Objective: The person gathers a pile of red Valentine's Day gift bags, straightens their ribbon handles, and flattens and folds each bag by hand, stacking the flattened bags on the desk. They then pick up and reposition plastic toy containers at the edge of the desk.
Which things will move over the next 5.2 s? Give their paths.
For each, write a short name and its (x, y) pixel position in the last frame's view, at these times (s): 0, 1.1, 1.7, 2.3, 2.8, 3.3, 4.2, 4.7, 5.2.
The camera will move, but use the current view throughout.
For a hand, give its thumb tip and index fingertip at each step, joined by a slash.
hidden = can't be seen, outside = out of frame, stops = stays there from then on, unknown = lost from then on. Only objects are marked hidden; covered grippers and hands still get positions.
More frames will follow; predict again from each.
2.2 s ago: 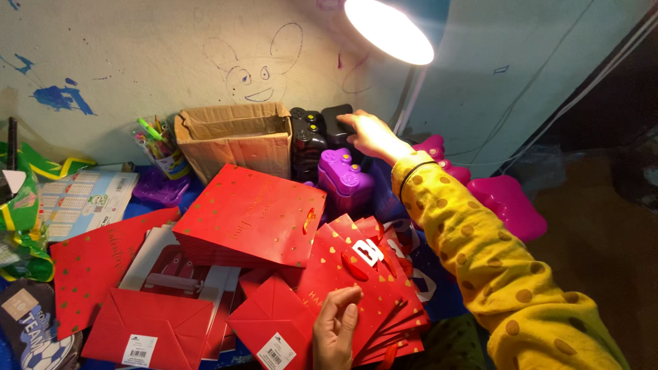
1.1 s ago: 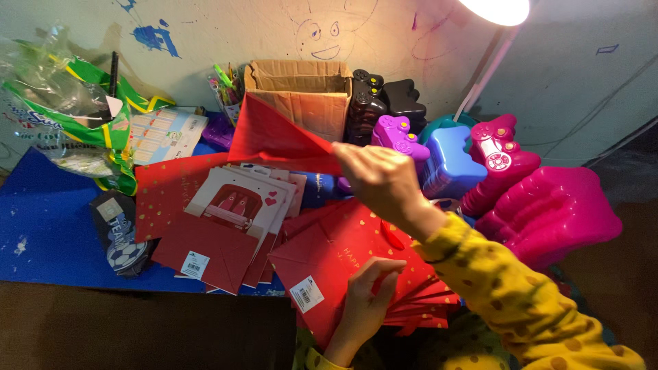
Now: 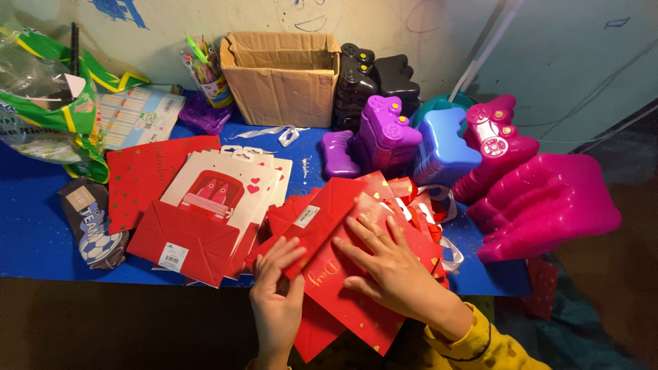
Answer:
small bunch of red gift bags with red ribbons: (344, 257) (330, 259) (351, 246) (329, 240) (329, 240) (329, 240) (329, 240) hidden hidden
red heart-dotted gift bags with white ribbons: (154, 177) (154, 177) (154, 177) (154, 177) (154, 177) (157, 181) (24, 176) (299, 200) (295, 196)
stack of white gift bags with red truck print: (206, 214) (206, 214) (206, 214) (201, 215) (211, 197) (212, 181) (215, 203) stops
left hand: (300, 274)/(303, 250) (294, 303)/(254, 275) (321, 256)/(286, 221) (160, 282)/(150, 269) (157, 271)/(155, 258) (117, 252)/(142, 230) (14, 272)/outside (241, 242)/(234, 217) (225, 225)/(206, 204)
right hand: (345, 283)/(337, 239) (390, 297)/(374, 269) (399, 268)/(405, 223) (222, 287)/(207, 240) (235, 254)/(223, 212) (240, 222)/(230, 194) (257, 204)/(264, 148) (405, 212)/(399, 192) (428, 204)/(414, 184)

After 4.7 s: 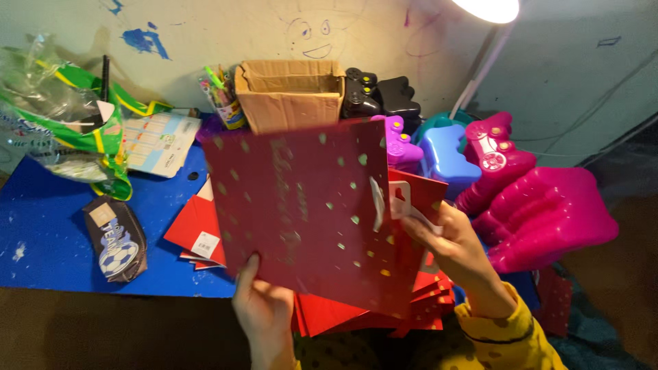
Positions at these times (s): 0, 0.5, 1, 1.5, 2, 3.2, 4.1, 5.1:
thick stack of red Valentine gift bags: (370, 313) (370, 313) (370, 313) (370, 313) (386, 271) (369, 287) (391, 241) (438, 252)
red heart-dotted gift bags with white ribbons: (306, 214) (303, 210) (350, 243) (351, 255) (350, 266) (349, 299) hidden hidden
left hand: (252, 254)/(245, 230) (237, 238)/(219, 218) (289, 241)/(278, 215) (310, 262)/(270, 237) (306, 261)/(276, 240) (299, 311)/(290, 281) (297, 277)/(285, 232) (306, 281)/(289, 250)
right hand: (408, 224)/(402, 205) (431, 216)/(417, 197) (443, 199)/(407, 198) (397, 251)/(416, 207) (399, 269)/(425, 229) (408, 287)/(429, 237) (388, 290)/(473, 225) (526, 278)/(456, 212)

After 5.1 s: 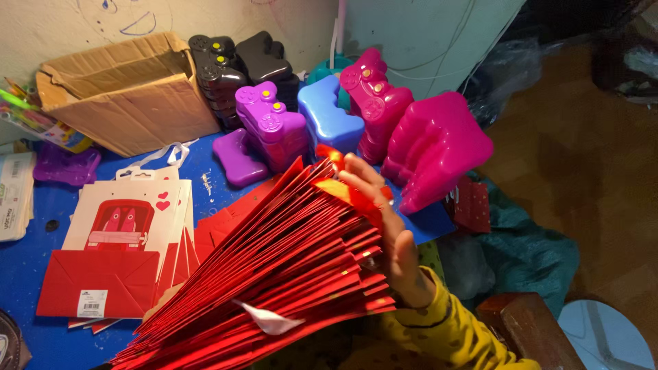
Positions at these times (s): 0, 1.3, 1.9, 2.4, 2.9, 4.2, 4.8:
thick stack of red Valentine gift bags: (278, 272) (293, 255) (279, 253) (277, 247) (268, 248) (250, 251) (254, 228)
left hand: (237, 289)/(209, 264) (250, 286)/(214, 262) (220, 278)/(204, 266) (222, 290)/(194, 273) (229, 293)/(204, 272) (297, 251)/(276, 220) (177, 245)/(182, 234)
right hand: (411, 232)/(345, 177) (374, 189)/(334, 148) (381, 176)/(372, 168) (340, 244)/(340, 203) (366, 212)/(367, 206) (312, 251)/(311, 181) (389, 177)/(336, 163)

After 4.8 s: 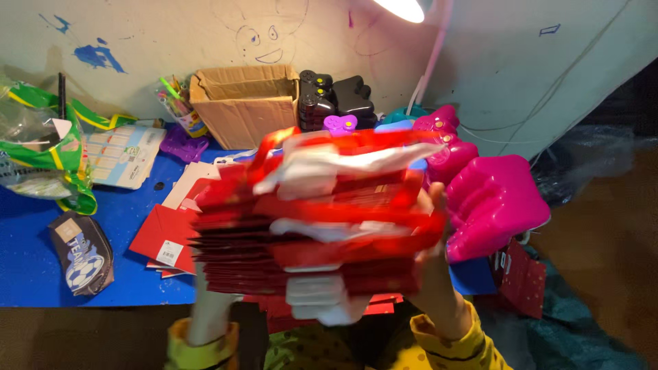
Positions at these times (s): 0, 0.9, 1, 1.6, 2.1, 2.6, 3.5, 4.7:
thick stack of red Valentine gift bags: (314, 226) (336, 214) (337, 215) (333, 210) (336, 205) (298, 259) (289, 261) (289, 260)
left hand: (248, 224)/(253, 216) (301, 239)/(298, 227) (303, 237)/(298, 223) (322, 270)/(257, 205) (306, 222)/(255, 165) (312, 233)/(316, 179) (318, 259)/(308, 258) (297, 256)/(293, 261)
right hand: (441, 213)/(393, 193) (425, 287)/(465, 260) (383, 295)/(391, 286) (364, 271)/(357, 259) (355, 251)/(347, 242) (334, 249)/(329, 236) (375, 215)/(343, 205) (337, 229)/(339, 212)

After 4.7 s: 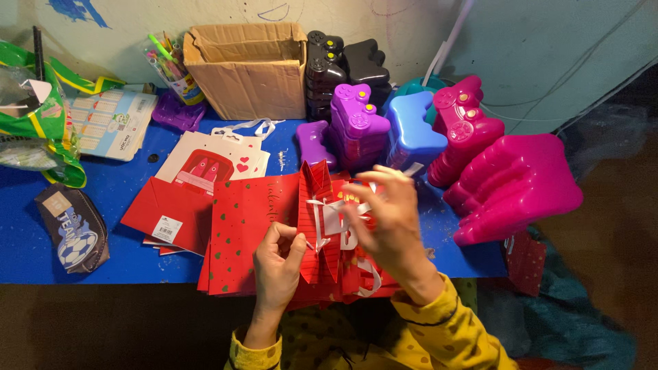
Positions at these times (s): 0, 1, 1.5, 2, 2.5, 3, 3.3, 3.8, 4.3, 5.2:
left hand: (302, 235)/(298, 241) (295, 240)/(288, 243) (268, 229)/(262, 234) (324, 252)/(301, 199) (345, 268)/(327, 222) (328, 266)/(314, 214) (339, 265)/(313, 212) (323, 258)/(298, 205) (334, 263)/(313, 208) (306, 254)/(269, 201)
right hand: (348, 210)/(351, 192) (319, 222)/(310, 212) (364, 188)/(354, 182) (340, 222)/(324, 196) (364, 245)/(356, 229) (369, 249)/(357, 231) (356, 259)/(344, 232) (367, 231)/(365, 207) (365, 237)/(365, 225) (336, 241)/(329, 210)

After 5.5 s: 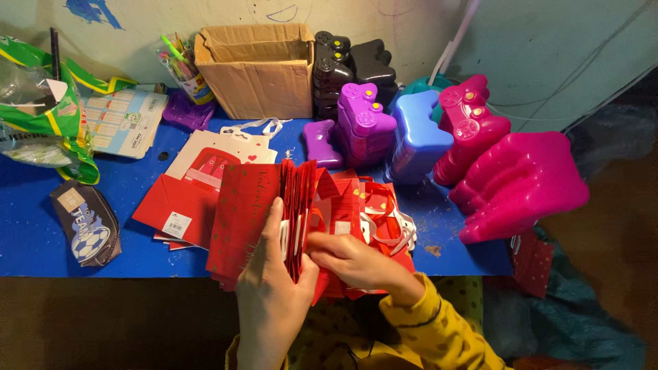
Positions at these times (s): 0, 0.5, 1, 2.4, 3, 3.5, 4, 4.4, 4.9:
left hand: (303, 253)/(271, 198) (308, 251)/(279, 196) (333, 261)/(316, 208) (333, 254)/(299, 198) (324, 253)/(296, 201) (329, 255)/(295, 201) (336, 262)/(301, 205) (323, 245)/(285, 197) (315, 248)/(273, 202)
right hand: (313, 257)/(296, 250) (358, 251)/(363, 211) (333, 278)/(342, 229) (360, 250)/(356, 219) (335, 254)/(336, 235) (371, 233)/(371, 210) (340, 264)/(336, 235) (359, 250)/(352, 221) (391, 223)/(386, 199)

